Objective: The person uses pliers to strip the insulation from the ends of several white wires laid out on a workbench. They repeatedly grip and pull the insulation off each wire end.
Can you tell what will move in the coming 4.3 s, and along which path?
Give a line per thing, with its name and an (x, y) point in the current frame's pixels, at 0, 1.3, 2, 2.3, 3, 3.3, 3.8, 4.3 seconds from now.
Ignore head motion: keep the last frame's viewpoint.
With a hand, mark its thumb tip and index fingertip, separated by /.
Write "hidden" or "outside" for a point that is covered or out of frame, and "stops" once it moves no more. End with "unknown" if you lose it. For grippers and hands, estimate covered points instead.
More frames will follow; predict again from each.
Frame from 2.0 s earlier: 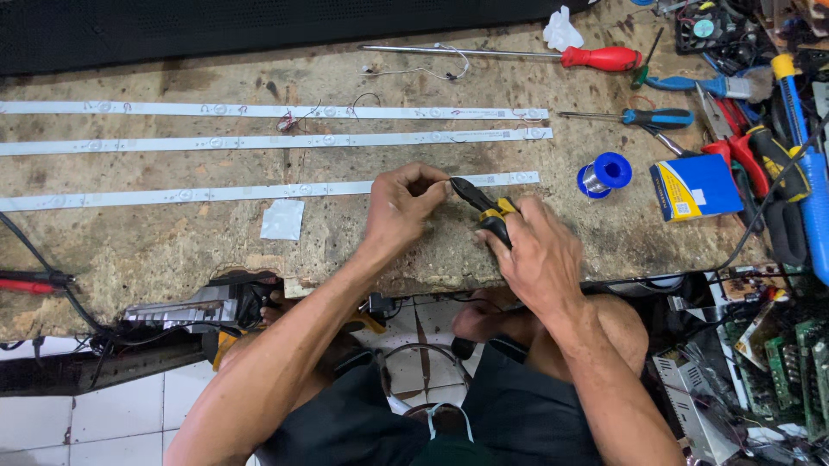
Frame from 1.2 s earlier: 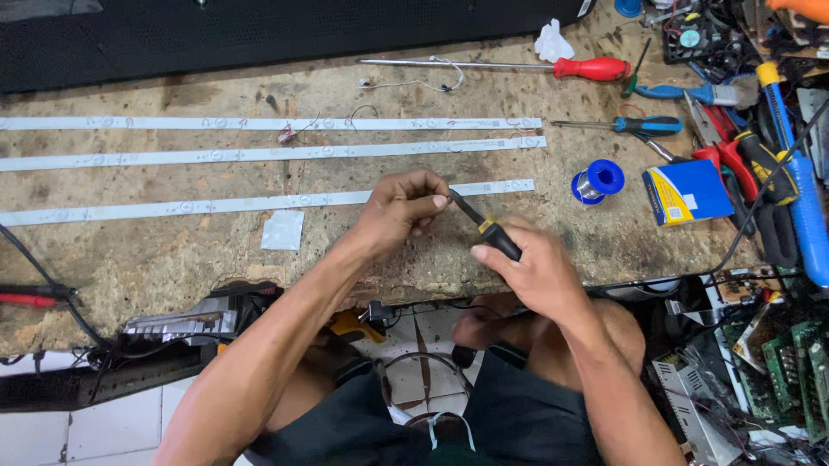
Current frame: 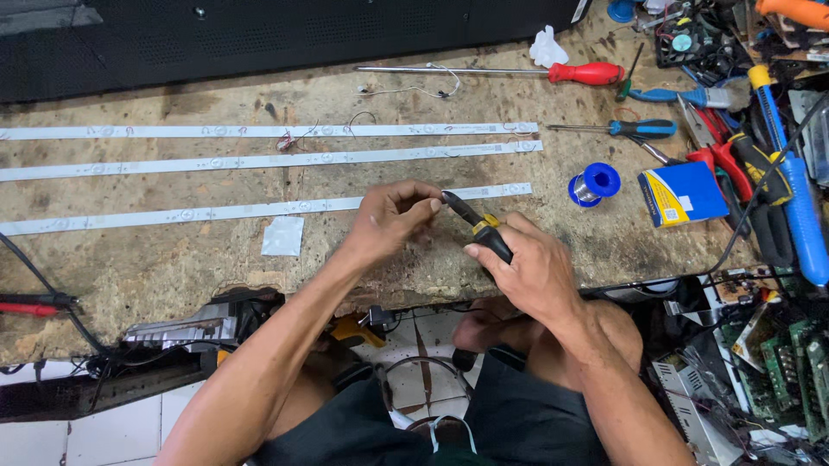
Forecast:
yellow and black cutting pliers: (481, 227) (480, 225) (481, 225) (480, 225) (478, 225) (474, 226) (535, 204) (548, 194)
right hand: (471, 244)/(501, 256) (472, 249)/(495, 244) (472, 249)/(499, 253) (470, 246)/(500, 251) (471, 245)/(500, 248) (465, 248)/(494, 255) (518, 222)/(541, 251) (535, 213)/(562, 229)

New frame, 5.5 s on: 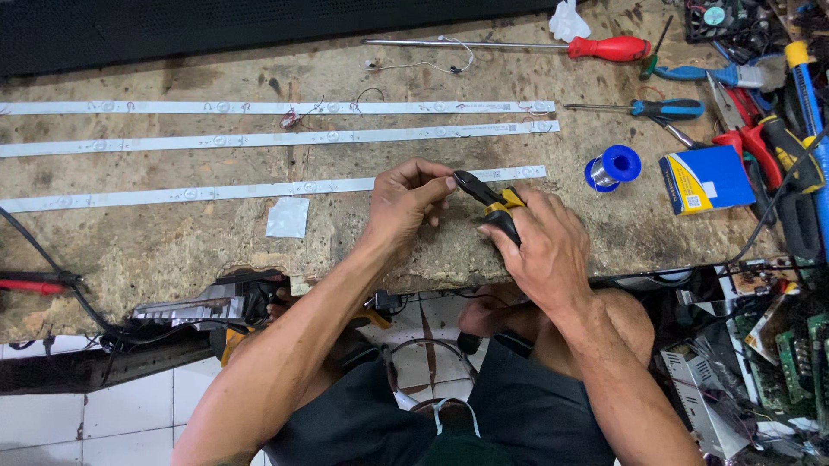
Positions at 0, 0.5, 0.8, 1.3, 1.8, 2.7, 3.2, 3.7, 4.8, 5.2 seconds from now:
yellow and black cutting pliers: (499, 205) (498, 205) (526, 185) (576, 168) (510, 195) (499, 201) (493, 203) (490, 203) stops
left hand: (454, 184)/(450, 175) (452, 178)/(453, 178) (460, 177)/(461, 179) (443, 170)/(441, 168) (441, 169)/(439, 169) (447, 181)/(440, 176) (445, 180)/(443, 173) stops
right hand: (479, 226)/(511, 227) (484, 224)/(511, 236) (513, 203)/(533, 236) (563, 186)/(591, 203) (500, 215)/(523, 216) (485, 220)/(510, 221) (478, 221)/(504, 223) (476, 225)/(506, 227) (474, 229)/(502, 248) (470, 225)/(495, 229)

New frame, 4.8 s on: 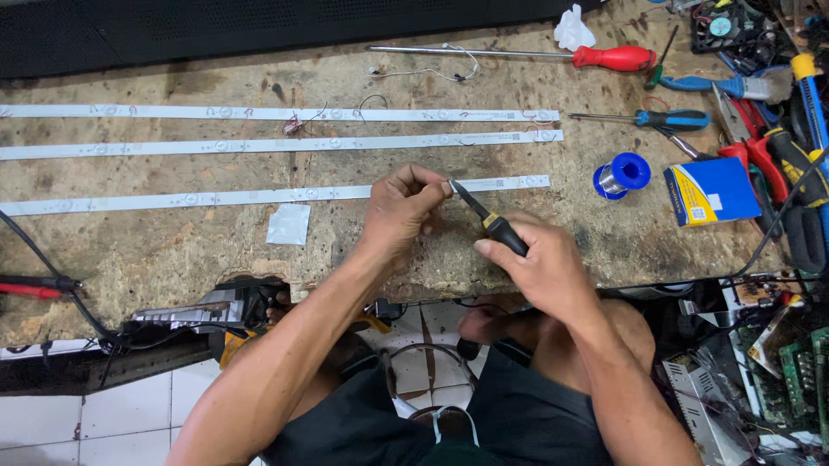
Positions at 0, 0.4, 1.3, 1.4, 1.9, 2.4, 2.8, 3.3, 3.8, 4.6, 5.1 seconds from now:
yellow and black cutting pliers: (491, 220) (491, 217) (491, 217) (491, 217) (490, 219) (533, 202) (497, 220) (494, 222) (497, 220) (494, 219) (490, 231)
short thin wire: (448, 184) (447, 184) (447, 184) (447, 185) (447, 187) (461, 202) (450, 189) (449, 190) stops
left hand: (446, 188)/(442, 187) (445, 185)/(441, 180) (446, 187)/(442, 181) (446, 187)/(442, 181) (449, 189)/(447, 183) (458, 207)/(454, 203) (446, 195)/(441, 192) (447, 194)/(443, 189) (451, 193)/(450, 191) (449, 199)/(445, 198) (447, 201)/(446, 198)
right hand: (479, 240)/(507, 260) (475, 237)/(499, 241) (477, 236)/(503, 242) (478, 236)/(504, 242) (476, 238)/(504, 243) (519, 221)/(526, 235) (483, 244)/(507, 245) (479, 242)/(507, 245) (481, 241)/(494, 257) (478, 241)/(507, 240) (478, 247)/(494, 264)

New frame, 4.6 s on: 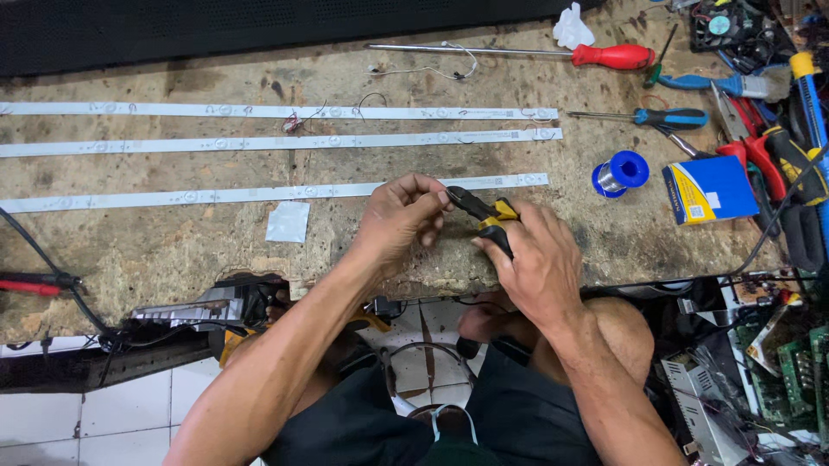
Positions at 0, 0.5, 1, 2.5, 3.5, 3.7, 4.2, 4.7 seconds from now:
yellow and black cutting pliers: (492, 217) (488, 229) (511, 213) (556, 186) (551, 190) (538, 189) (494, 170) (520, 171)
short thin wire: (452, 136) (452, 136) (452, 136) hidden hidden (445, 161) (445, 170) (454, 180)
left hand: (447, 197)/(444, 196) (446, 199)/(445, 196) (445, 193)/(444, 190) (431, 159)/(435, 154) (459, 134)/(454, 131) (435, 167)/(444, 160) (440, 170)/(440, 162) (446, 210)/(446, 205)
right hand: (477, 239)/(506, 238) (477, 245)/(493, 262) (492, 225)/(499, 246) (531, 210)/(529, 212) (529, 215)/(531, 221) (527, 218)/(535, 223) (482, 200)/(491, 198) (506, 200)/(512, 196)

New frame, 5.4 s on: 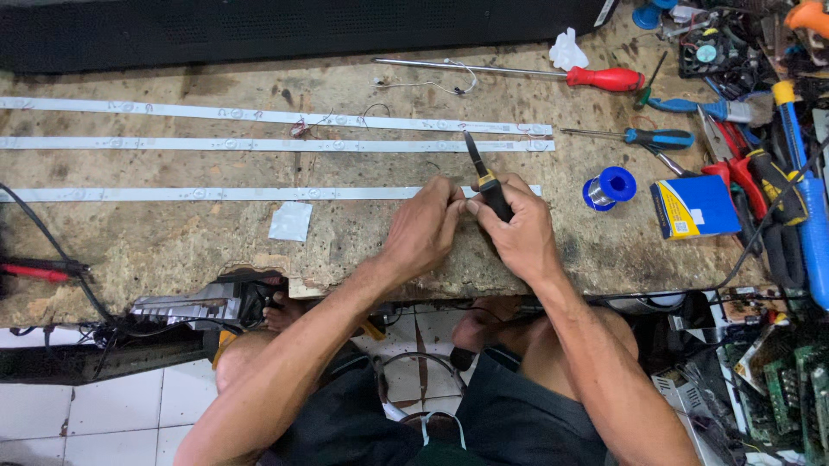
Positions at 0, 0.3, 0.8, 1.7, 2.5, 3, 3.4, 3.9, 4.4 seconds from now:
yellow and black cutting pliers: (487, 180) (486, 177) (490, 177) (479, 196) (478, 195) (479, 197) (480, 196) (484, 195) (487, 196)
short thin wire: (462, 196) (467, 202) (455, 185) (436, 168) stops
left hand: (462, 204)/(457, 205) (461, 210)/(468, 204) (449, 190)/(452, 180) (438, 170)/(434, 166) (439, 167)/(435, 164) (438, 168)/(435, 165) stops
right hand: (471, 202)/(473, 200) (469, 197)/(473, 198) (472, 203)/(485, 202) (467, 218)/(493, 223) (467, 218)/(493, 222) (469, 216)/(490, 225) (473, 215)/(492, 223) (476, 218)/(500, 218) (482, 218)/(504, 217)

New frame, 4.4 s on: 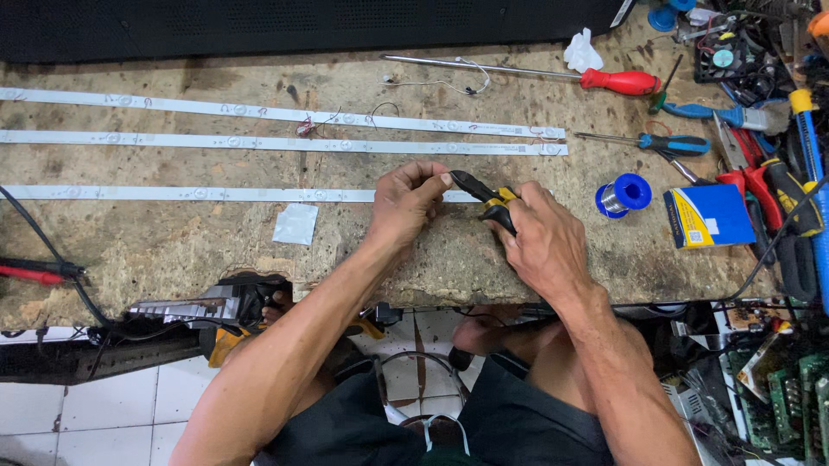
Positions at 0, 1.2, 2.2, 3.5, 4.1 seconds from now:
right hand: (491, 224)/(514, 223) (496, 222)/(517, 224) (496, 225)/(521, 224) (489, 225)/(495, 236) (484, 226)/(507, 248)

